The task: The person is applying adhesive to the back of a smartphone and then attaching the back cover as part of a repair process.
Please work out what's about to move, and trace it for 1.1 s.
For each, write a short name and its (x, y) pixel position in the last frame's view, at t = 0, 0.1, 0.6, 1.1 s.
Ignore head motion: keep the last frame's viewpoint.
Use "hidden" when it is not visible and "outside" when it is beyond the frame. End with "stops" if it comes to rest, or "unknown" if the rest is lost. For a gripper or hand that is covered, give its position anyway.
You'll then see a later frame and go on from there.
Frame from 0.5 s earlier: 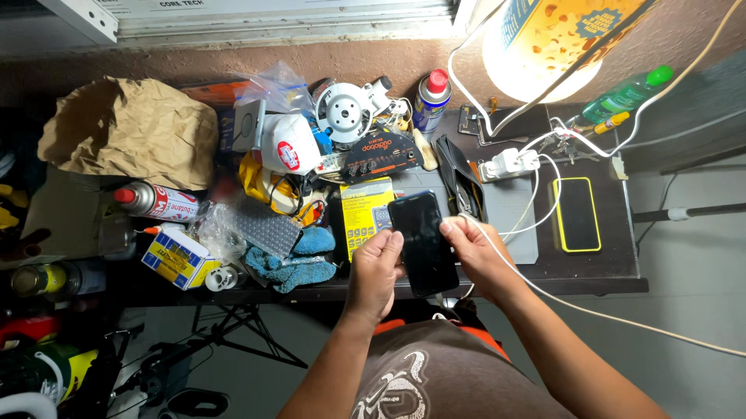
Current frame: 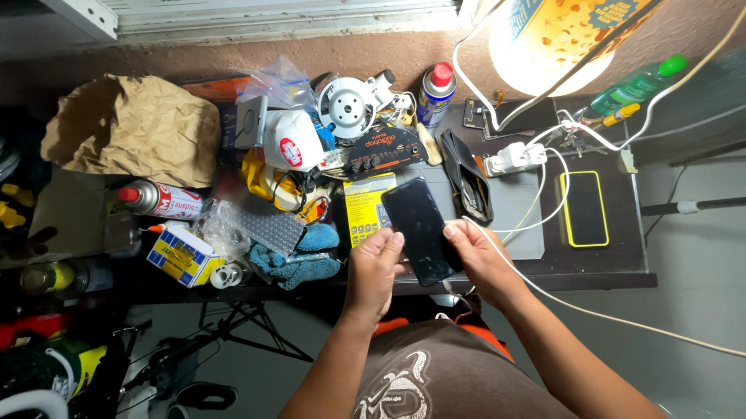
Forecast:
black smartphone: (421, 232) (420, 230) (418, 224) (412, 215)

